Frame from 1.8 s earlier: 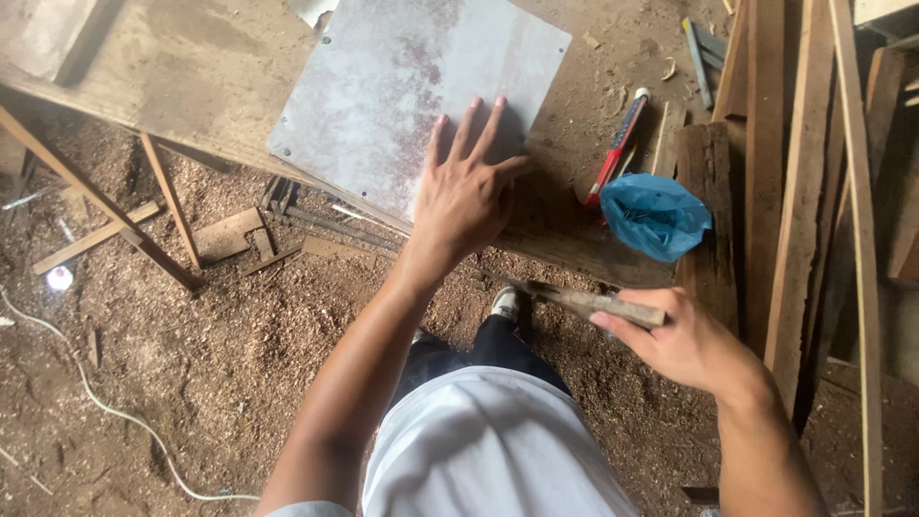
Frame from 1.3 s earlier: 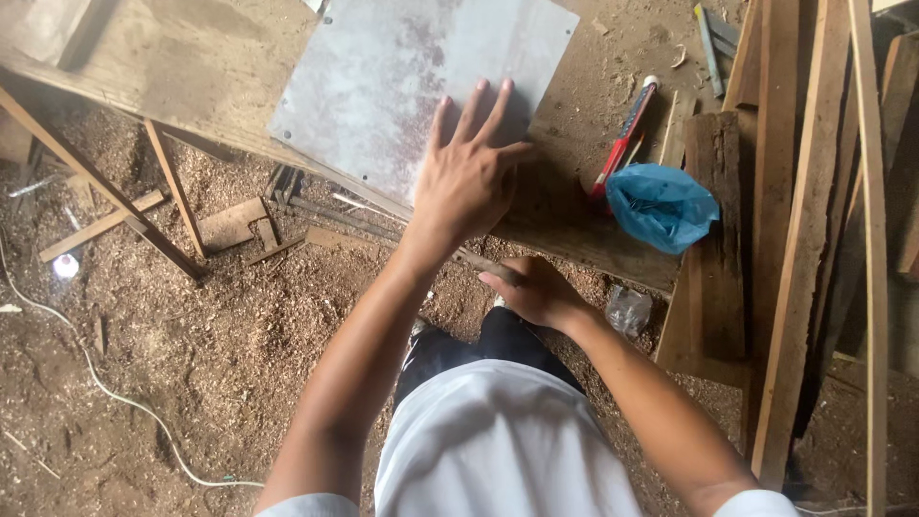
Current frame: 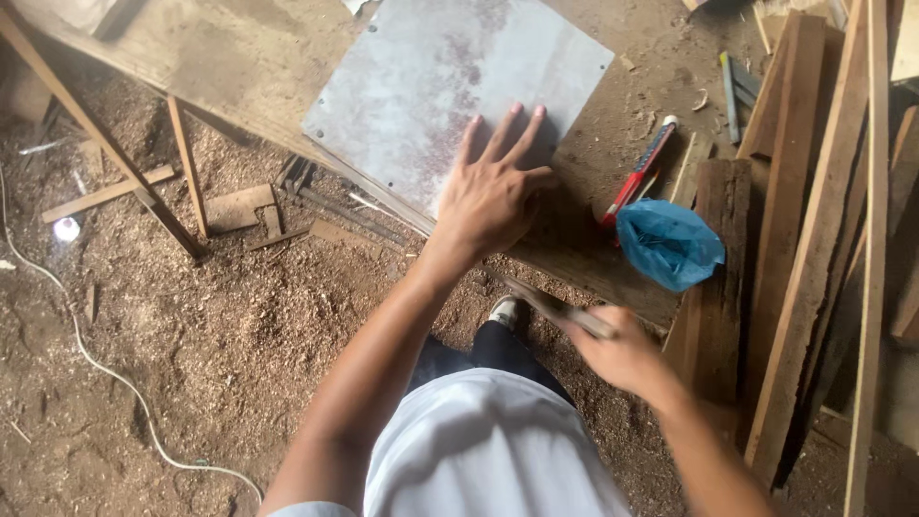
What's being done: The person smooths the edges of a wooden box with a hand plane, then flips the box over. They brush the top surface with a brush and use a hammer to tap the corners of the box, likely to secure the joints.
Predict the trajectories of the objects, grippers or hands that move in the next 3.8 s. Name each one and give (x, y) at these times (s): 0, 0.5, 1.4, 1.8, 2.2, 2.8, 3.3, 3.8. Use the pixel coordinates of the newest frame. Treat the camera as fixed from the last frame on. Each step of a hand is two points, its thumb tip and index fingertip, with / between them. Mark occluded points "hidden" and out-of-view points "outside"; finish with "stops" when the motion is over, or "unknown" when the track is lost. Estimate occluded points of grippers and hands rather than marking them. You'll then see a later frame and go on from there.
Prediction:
hand saw with wooden handle: (557, 307) (545, 311) (574, 333) (572, 336) (581, 332) (555, 314) (555, 316) (541, 307)
right hand: (563, 331)/(554, 327) (562, 336)/(551, 335) (580, 356)/(587, 364) (573, 357)/(582, 369) (578, 346)/(585, 359) (560, 328)/(557, 327) (569, 334)/(566, 330) (545, 327)/(546, 324)

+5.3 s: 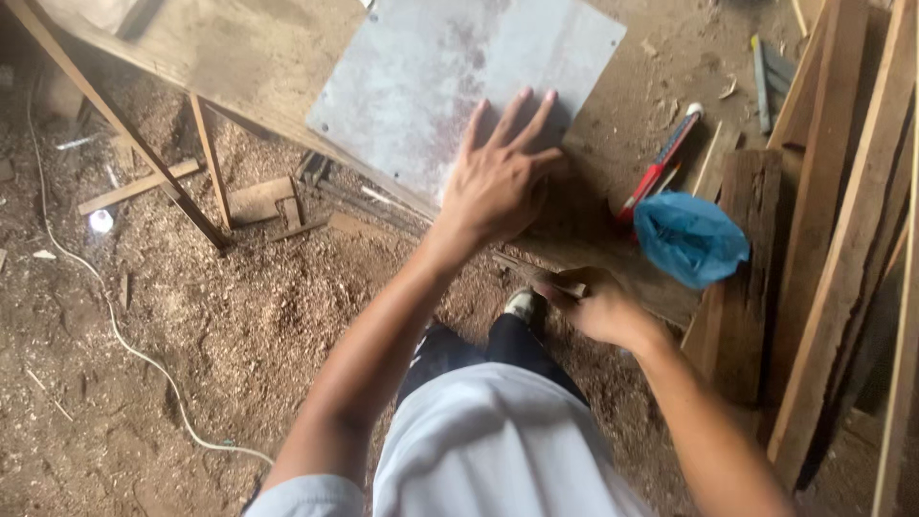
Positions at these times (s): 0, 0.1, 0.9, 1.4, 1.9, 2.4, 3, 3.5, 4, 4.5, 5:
hand saw with wooden handle: (538, 276) (556, 284) (535, 277) (548, 278) (551, 289) (529, 279) (577, 298) stops
left hand: (544, 178)/(564, 157) (539, 183)/(555, 161) (535, 176)/(553, 160) (539, 174)/(559, 159) (539, 173)/(553, 157) (538, 176)/(552, 161) (512, 214)/(521, 202) (502, 317)/(511, 304) (482, 306)/(490, 302) (478, 309)/(486, 299) (476, 309)/(484, 298)
right hand: (547, 292)/(553, 293) (573, 311)/(575, 313) (531, 290)/(528, 286) (557, 298)/(559, 297) (569, 307)/(564, 307) (544, 294)/(537, 284) (583, 315)/(593, 319) (577, 315)/(588, 313) (579, 312)/(593, 307) stops

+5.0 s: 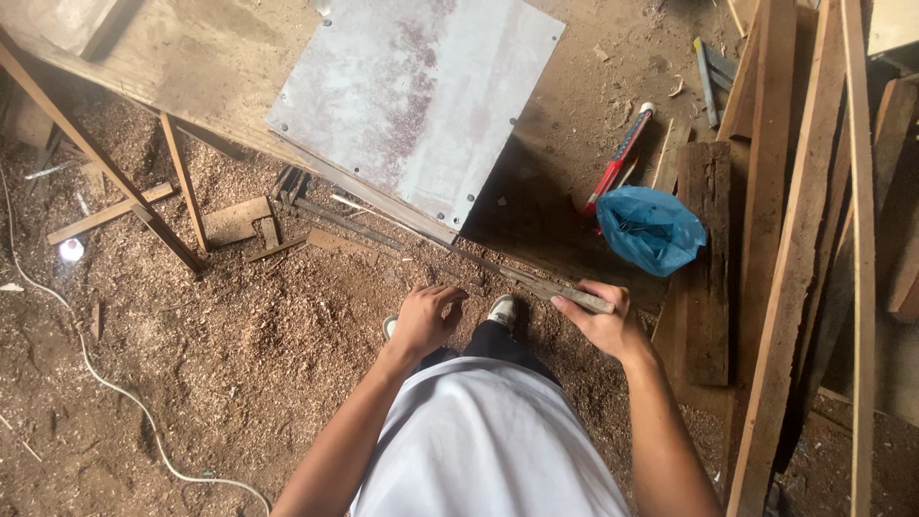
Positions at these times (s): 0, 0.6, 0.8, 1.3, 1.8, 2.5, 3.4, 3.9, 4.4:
hand saw with wooden handle: (549, 289) (549, 288) (550, 287) (552, 288) (559, 288) (589, 302) (560, 291) (550, 291) (524, 282)
left hand: (458, 307)/(465, 296) (457, 300)/(464, 287) (461, 298)/(462, 280) (450, 286)/(445, 285) (526, 306)/(531, 266) (568, 296)/(576, 281) (545, 302)/(555, 288) (498, 174)/(504, 81) (510, 180)/(513, 81)
right hand: (556, 299)/(572, 295) (557, 301)/(567, 298) (557, 301)/(569, 302) (558, 302)/(570, 304) (562, 297)/(578, 285) (663, 253)/(638, 269) (566, 305)/(576, 304) (562, 309)/(567, 314) (526, 299)/(532, 302)

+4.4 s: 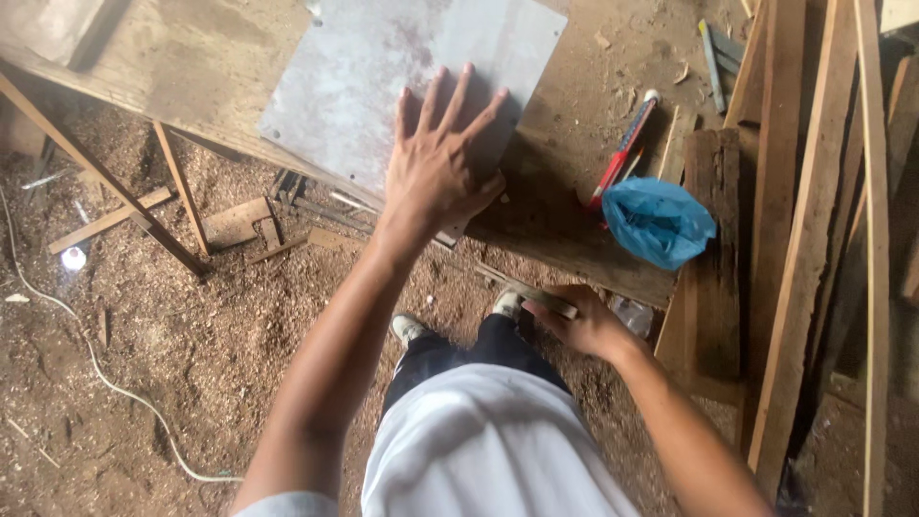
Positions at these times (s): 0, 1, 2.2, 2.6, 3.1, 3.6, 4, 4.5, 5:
hand saw with wooden handle: (524, 289) (479, 264) (560, 309) (563, 294) (574, 311) (507, 279) (523, 282) (506, 277) (494, 279)
left hand: (506, 187)/(505, 83) (500, 190)/(501, 88) (504, 196)/(502, 93) (509, 195)/(505, 96) (506, 199)/(508, 99) (491, 173)/(477, 93) (493, 161)/(479, 94) (507, 180)/(484, 102) (499, 169)/(481, 97)
right hand: (527, 306)/(532, 309) (497, 287)/(490, 277) (568, 327)/(568, 335) (577, 319)/(574, 325) (579, 327)/(582, 338) (528, 303)/(539, 304) (533, 296)/(542, 302) (517, 292)/(516, 289) (501, 295)/(526, 302)

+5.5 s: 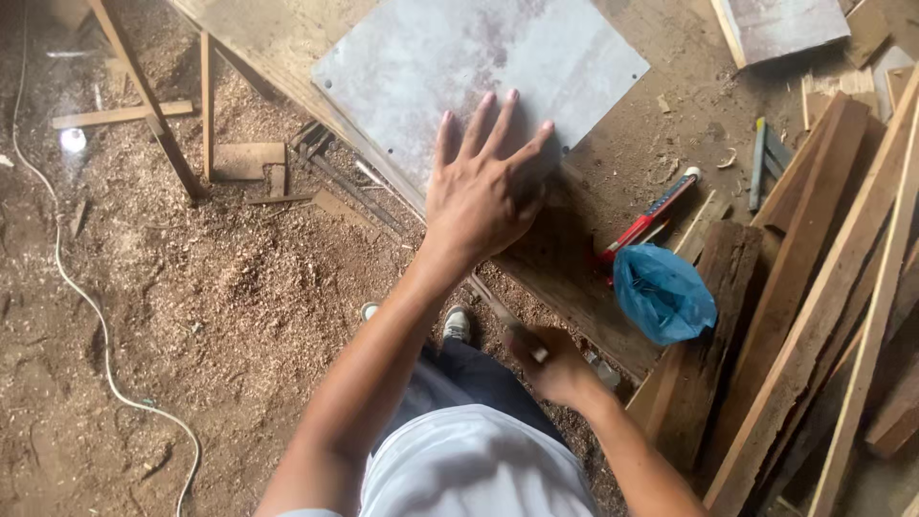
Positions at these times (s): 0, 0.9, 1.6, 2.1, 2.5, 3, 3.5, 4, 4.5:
hand saw with wooden handle: (505, 316) (542, 329) (524, 321) (545, 338) (517, 310) (535, 332) (534, 329) (539, 333) (533, 310)
right hand: (519, 346)/(526, 353) (549, 353)/(559, 361) (534, 342)/(537, 348) (551, 362)/(554, 373) (534, 343)/(546, 361) (539, 354)/(539, 349) (540, 340)/(549, 352) (547, 355)/(547, 330) (537, 335)/(535, 323)

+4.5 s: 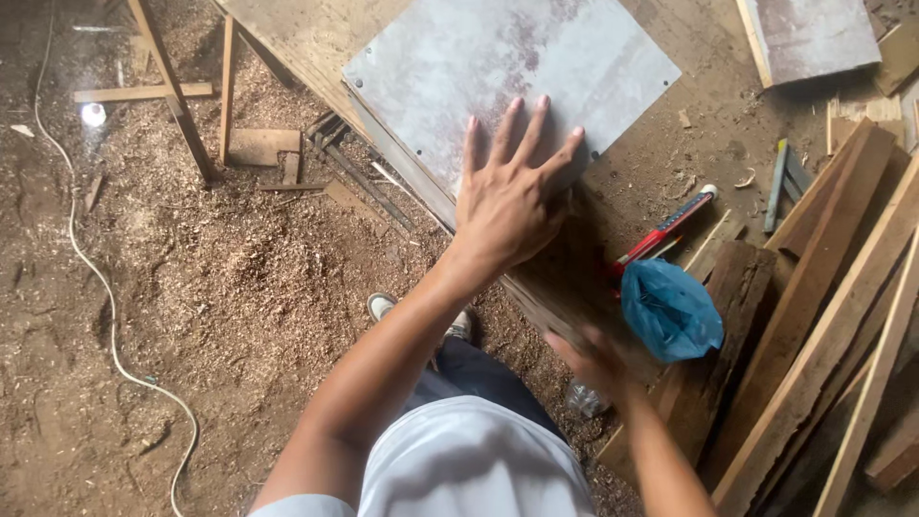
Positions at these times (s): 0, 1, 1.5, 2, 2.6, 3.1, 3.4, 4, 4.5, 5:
hand saw with wooden handle: (546, 316) (527, 302) (512, 305) (528, 342) (520, 309) (498, 307) (487, 301) (564, 226) (569, 180) (626, 161)
left hand: (568, 199)/(583, 132) (572, 191)/(578, 124) (572, 201)/(580, 128) (572, 182)/(581, 113) (561, 192)/(566, 137) (436, 103)/(446, 50) (425, 95)/outside (476, 220)/(530, 159) (552, 212)/(556, 187) (595, 173)/(607, 164)
right hand: (549, 341)/(547, 329) (526, 326)/(528, 325) (513, 328)/(527, 340) (532, 367)/(543, 380) (523, 334)/(540, 350) (493, 329)/(514, 336) (485, 317)/(504, 306) (586, 235)/(600, 213) (587, 185)/(608, 131) (628, 177)/(725, 117)

